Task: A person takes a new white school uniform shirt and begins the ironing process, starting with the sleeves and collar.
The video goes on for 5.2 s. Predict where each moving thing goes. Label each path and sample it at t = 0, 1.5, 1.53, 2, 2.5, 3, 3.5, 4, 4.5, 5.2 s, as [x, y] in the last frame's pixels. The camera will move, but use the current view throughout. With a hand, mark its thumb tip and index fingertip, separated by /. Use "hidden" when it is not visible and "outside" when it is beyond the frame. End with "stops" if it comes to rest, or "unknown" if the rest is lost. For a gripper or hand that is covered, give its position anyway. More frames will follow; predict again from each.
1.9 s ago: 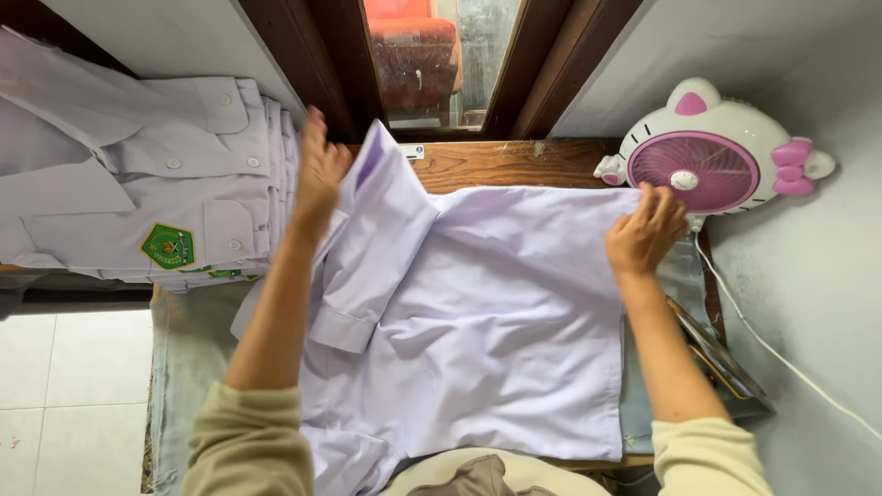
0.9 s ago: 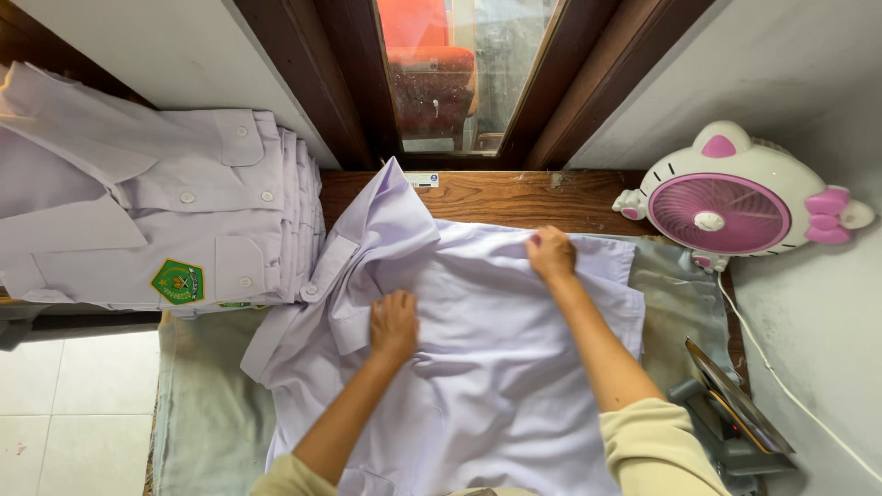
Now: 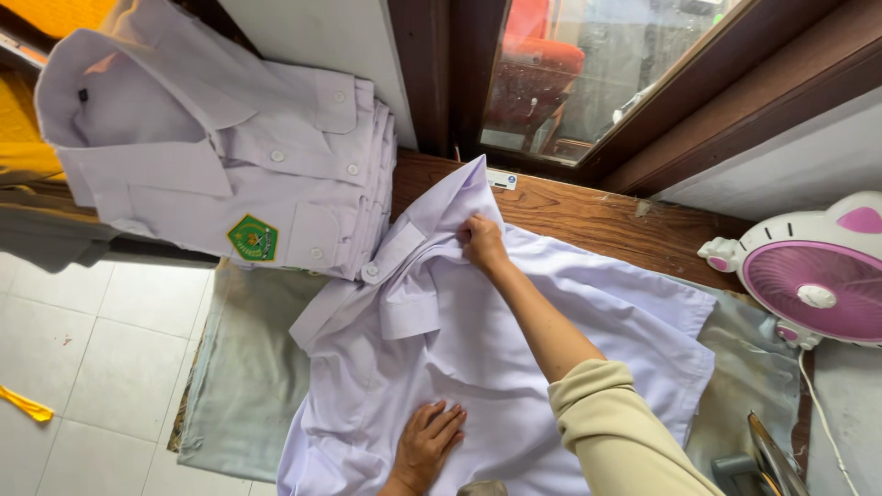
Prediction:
unfolded white uniform shirt: [489, 361] [478, 372] [481, 375] [487, 367] [498, 372] [495, 371] [499, 362] [504, 372] [489, 370] [481, 368]
left hand: [464, 438]/[464, 419] outside outside [299, 449]/[293, 461] outside [292, 457]/[284, 434] [444, 316]/[424, 297] [414, 198]/[422, 169] [316, 345]/[277, 335] [320, 375]/[308, 381]
right hand: [465, 240]/[457, 239] [508, 368]/[511, 376] [529, 398]/[528, 404] outside outside [585, 416]/[613, 399] outside [498, 346]/[506, 344] [482, 280]/[488, 285] [553, 320]/[551, 326]

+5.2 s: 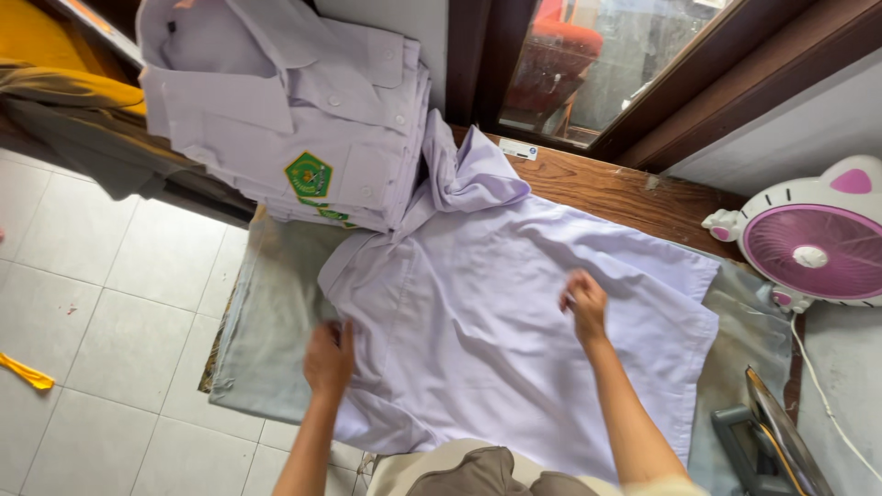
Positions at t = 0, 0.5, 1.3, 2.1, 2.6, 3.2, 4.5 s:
unfolded white uniform shirt: [503, 331] [507, 335] [510, 340] [506, 328] [530, 321] [516, 325] [509, 326]
left hand: [351, 331]/[338, 338] [312, 363]/[314, 377] [321, 404]/[305, 415] [462, 328]/[466, 283] [487, 253]/[485, 227] [468, 332]/[473, 301] [467, 332]/[475, 301]
right hand: [571, 289]/[570, 293] outside outside [691, 265]/[703, 266] [537, 319]/[557, 289] [619, 322]/[627, 304] [706, 310]/[703, 301]

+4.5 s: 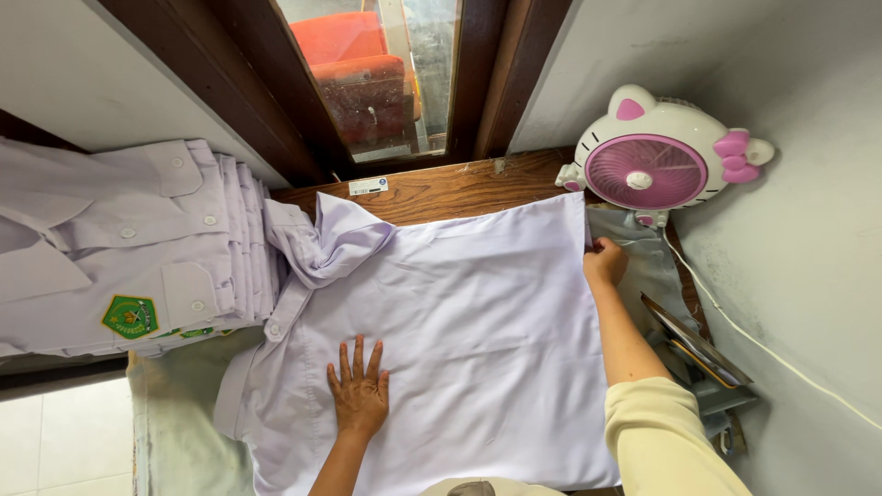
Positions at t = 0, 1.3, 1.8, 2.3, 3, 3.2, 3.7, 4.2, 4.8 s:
unfolded white uniform shirt: [427, 355] [433, 338] [431, 347] [438, 341] [447, 347] [442, 346] [431, 355] [431, 358] [438, 383]
clothes iron: [696, 355] [696, 355] [696, 355] [696, 355] [696, 355] [696, 355] [696, 355] [696, 355] [683, 369]
left hand: [386, 381]/[379, 349] [373, 225]/[365, 207] [432, 337]/[435, 300] [442, 239]/[430, 220] [408, 239]/[419, 223] [438, 293]/[444, 266] [425, 368]/[419, 340] outside/[281, 480] [254, 487]/[261, 483]
right hand: [594, 261]/[588, 253] [525, 225]/[519, 225] [524, 210]/[514, 206] [510, 231]/[504, 221] [534, 223]/[527, 214] [554, 201]/[552, 203] [531, 303]/[555, 274] [585, 437]/[601, 407] [639, 360]/[657, 365]

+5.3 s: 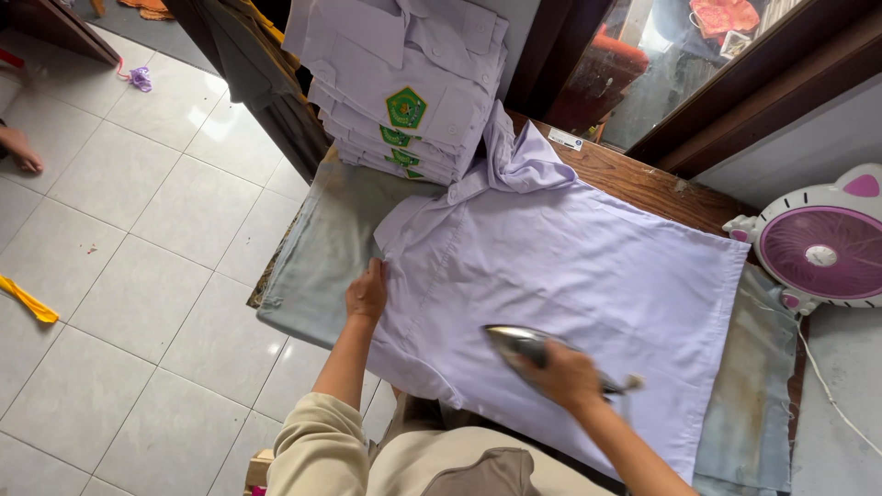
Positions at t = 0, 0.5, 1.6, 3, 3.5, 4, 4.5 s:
clothes iron: [544, 358] [451, 284] [399, 298] [392, 309] [407, 296] [415, 293] [409, 319]
left hand: [387, 270]/[380, 278] [383, 276]/[377, 277] [362, 345]/[358, 361] stops
right hand: [520, 366]/[544, 362] [439, 306]/[464, 294] [393, 308]/[425, 305] [399, 341]/[412, 324] [405, 300]/[434, 301] [412, 295]/[441, 296] [404, 343]/[426, 329]

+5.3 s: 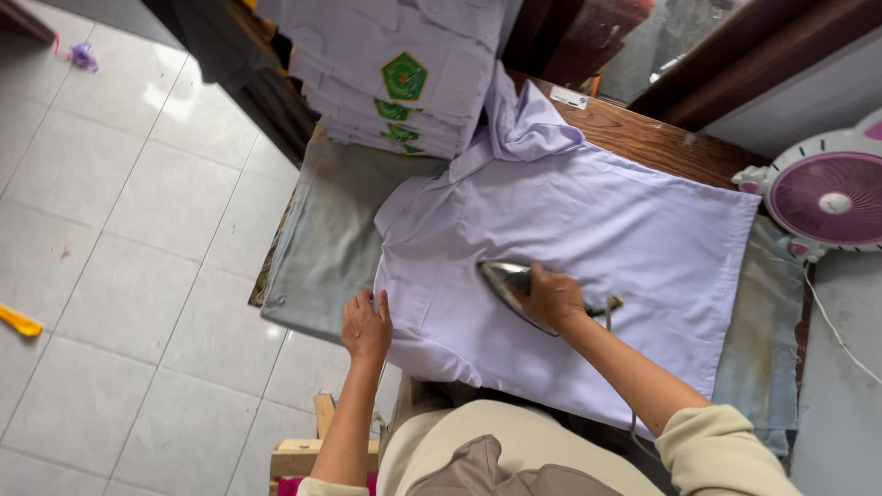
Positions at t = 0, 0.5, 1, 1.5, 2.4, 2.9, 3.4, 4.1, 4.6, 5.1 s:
unfolded white uniform shirt: [551, 269] [549, 267] [556, 268] [548, 272] [567, 278] [557, 270] [545, 269] [553, 264] stops
clothes iron: [535, 293] [552, 333] [553, 372] [691, 403] [600, 312] [547, 286] [497, 262] [685, 346] [630, 388] [720, 378]
left hand: [383, 300]/[374, 310] [377, 290]/[372, 300] [394, 290]/[382, 270] [458, 293]/[447, 262] [430, 225]/[416, 203] [403, 185]/[396, 193] [379, 181]/[377, 175] [500, 302]/[507, 270] [500, 303]/[506, 272] [499, 310]/[501, 280]
right hand: [512, 299]/[538, 291] [525, 349]/[550, 339] [516, 387]/[538, 381] [685, 393]/[702, 416] [568, 324]/[592, 314] [515, 300]/[540, 292] [462, 266]/[483, 262] [672, 336]/[703, 351] [597, 385]/[612, 396] [721, 359]/[731, 386]

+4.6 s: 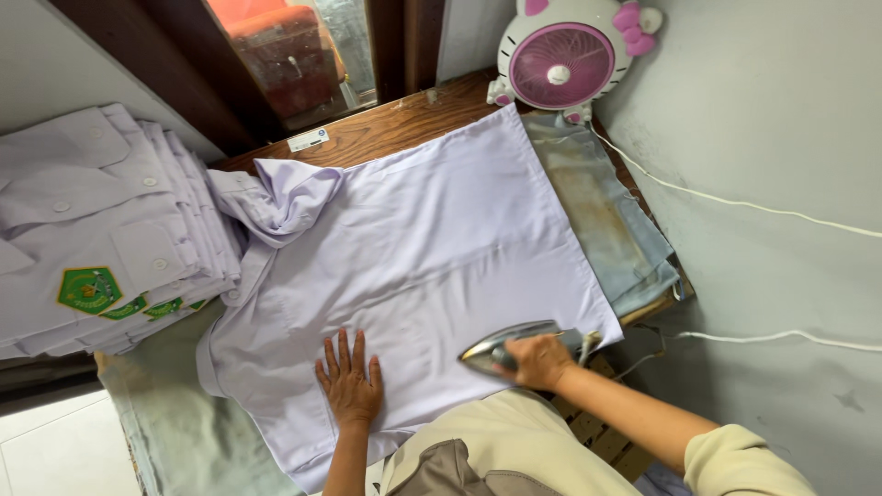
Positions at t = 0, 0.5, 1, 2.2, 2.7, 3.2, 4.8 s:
clothes iron: [521, 350] [582, 279] [580, 266] [477, 316] [606, 265] [605, 225] [606, 208]
left hand: [375, 368]/[359, 339] [378, 374]/[360, 349] [369, 383]/[347, 367] [358, 397]/[330, 391] [357, 401]/[330, 395] [332, 479]/outside outside
right hand: [494, 372]/[515, 366] [570, 266]/[594, 277] [568, 258]/[597, 262] [457, 339]/[471, 327] [597, 248]/[617, 263] [597, 210]/[628, 218] [615, 302]/[599, 298]

